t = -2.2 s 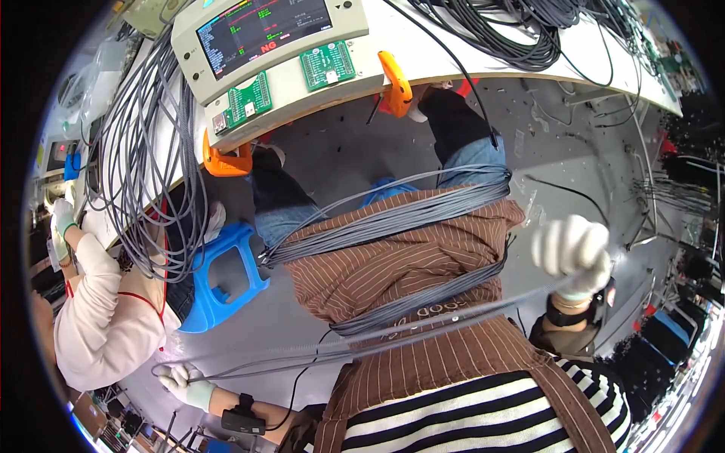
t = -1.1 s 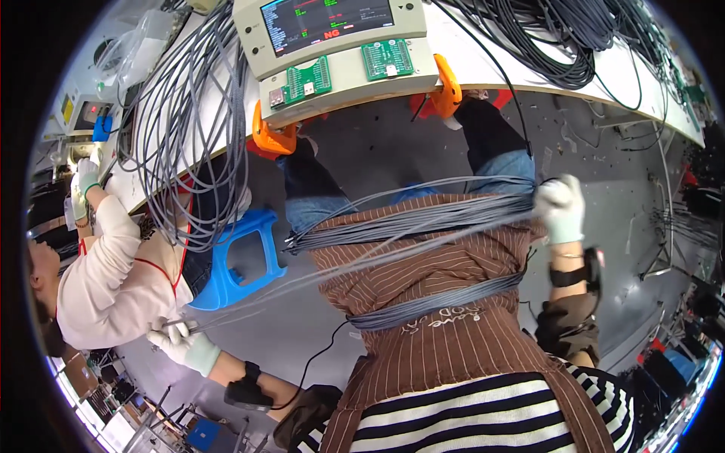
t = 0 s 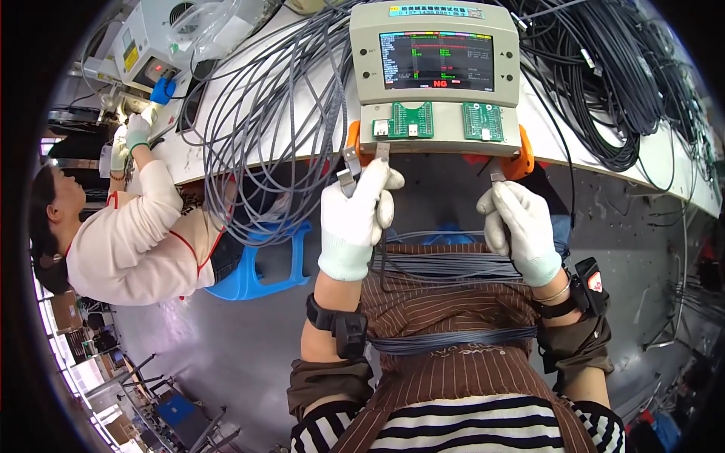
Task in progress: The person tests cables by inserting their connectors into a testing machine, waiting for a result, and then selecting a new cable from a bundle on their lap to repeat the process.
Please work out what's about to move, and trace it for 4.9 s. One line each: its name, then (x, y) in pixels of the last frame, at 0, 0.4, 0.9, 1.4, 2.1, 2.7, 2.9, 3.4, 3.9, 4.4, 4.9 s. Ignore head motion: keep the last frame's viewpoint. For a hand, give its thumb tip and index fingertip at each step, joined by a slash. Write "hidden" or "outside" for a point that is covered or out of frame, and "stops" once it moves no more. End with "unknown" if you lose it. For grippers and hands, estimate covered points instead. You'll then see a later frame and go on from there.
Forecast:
gray cable with multiple USB connectors: (425, 290) (435, 277) (438, 282) (433, 285) (434, 278) (437, 286) (436, 284) (434, 284) (426, 279) (447, 300) (439, 302)
left hand: (379, 164)/(397, 184) (377, 146)/(397, 167) (374, 145)/(394, 163) (357, 165)/(371, 169) (392, 117)/(369, 86) (373, 156)/(384, 165) (378, 144)/(393, 160) (379, 144)/(397, 156) (384, 154)/(399, 166) (311, 204)/(328, 213) (189, 289)/(203, 281)
right hand: (499, 184)/(486, 209) (495, 176)/(481, 201) (490, 150)/(472, 176) (498, 144)/(473, 162) (503, 154)/(479, 165) (496, 138)/(469, 153) (486, 135)/(464, 156) (484, 135)/(466, 158) (452, 193)/(448, 217) (607, 210)/(572, 230) (683, 289)/(672, 286)

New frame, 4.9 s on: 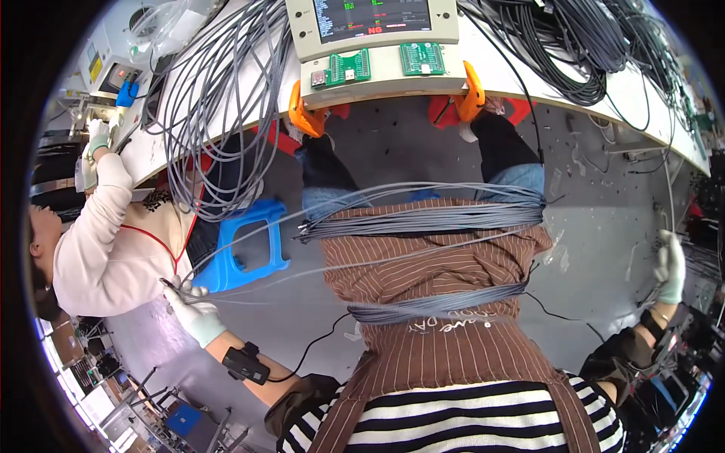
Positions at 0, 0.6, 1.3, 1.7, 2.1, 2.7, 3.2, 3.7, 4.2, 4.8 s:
gray cable with multiple USB connectors: (397, 256) (357, 285) (390, 273) (414, 275) (401, 255) (401, 240) (395, 261) (412, 271) (406, 249) (414, 241)
left hand: (165, 288)/(178, 278) (171, 348)/(173, 329) (173, 298)/(181, 288) (285, 186)/(293, 196) (321, 125)/(327, 139) (311, 112)/(326, 127) (209, 230)/(221, 219) (220, 295)/(231, 285) (226, 201)/(243, 193) (334, 137)/(349, 153)
right hand: (673, 230)/(661, 228) (471, 165)/(449, 159) (649, 226)/(645, 225) (602, 157)/(594, 143) (459, 129)/(442, 153) (424, 96)/(418, 122) (420, 82)/(411, 102) (578, 119)/(566, 110) (524, 115)/(501, 126) (472, 105)/(450, 115)

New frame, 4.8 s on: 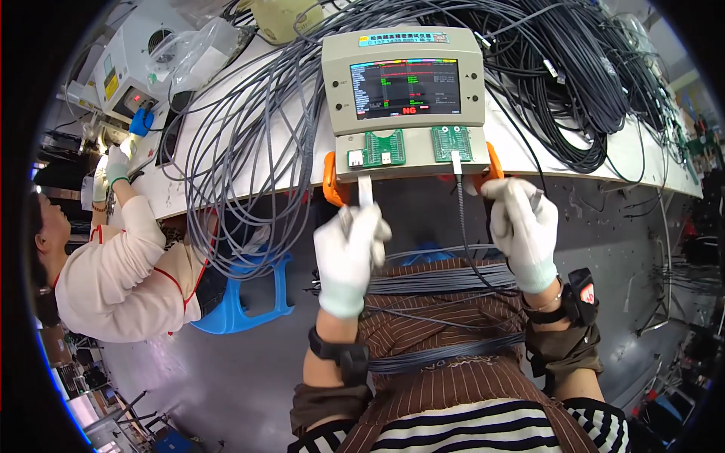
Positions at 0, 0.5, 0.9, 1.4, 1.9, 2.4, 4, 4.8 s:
gray cable with multiple USB connectors: (442, 309) (474, 325) (493, 310) (497, 316) (486, 299) (476, 313) (424, 338) (430, 318)
left hand: (371, 208)/(383, 223) (454, 239)/(456, 240) (445, 154)/(458, 166) (456, 189)/(461, 203) (188, 349)/(200, 341) (195, 324)/(207, 312) (347, 215)/(359, 217) (345, 176)/(378, 189)
right hand: (500, 185)/(478, 191) (544, 209)/(507, 224) (595, 203)/(569, 220) (580, 204)/(556, 223) (671, 242)/(663, 243) (656, 253)/(647, 243) (479, 215)/(459, 232) (466, 173)/(452, 202)

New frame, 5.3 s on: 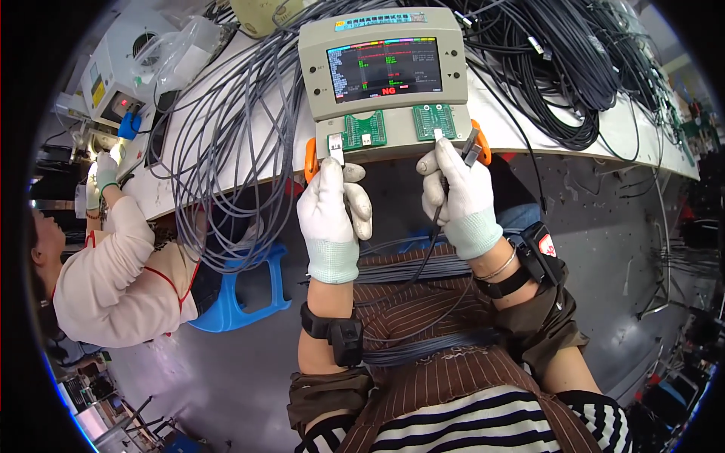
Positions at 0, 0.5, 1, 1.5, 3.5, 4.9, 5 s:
gray cable with multiple USB connectors: (413, 311) (405, 306) (402, 295) (405, 294) (400, 286) stops
right hand: (445, 141)/(424, 167) (465, 147)/(435, 167) (441, 134)/(423, 158) (438, 136)/(428, 161) (440, 147)/(433, 165) (433, 147)/(430, 166) (422, 175)/(418, 198)

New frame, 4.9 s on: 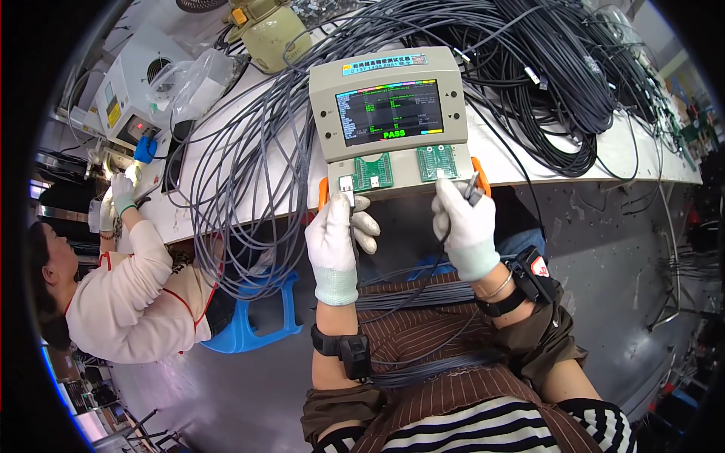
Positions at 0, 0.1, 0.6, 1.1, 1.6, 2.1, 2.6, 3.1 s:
right hand: (438, 181)/(435, 200) (428, 209)/(425, 230) (443, 199)/(434, 219) (447, 182)/(428, 205) (466, 186)/(440, 200) (461, 178)/(434, 196) (440, 178)/(432, 204) (449, 197)/(442, 222)

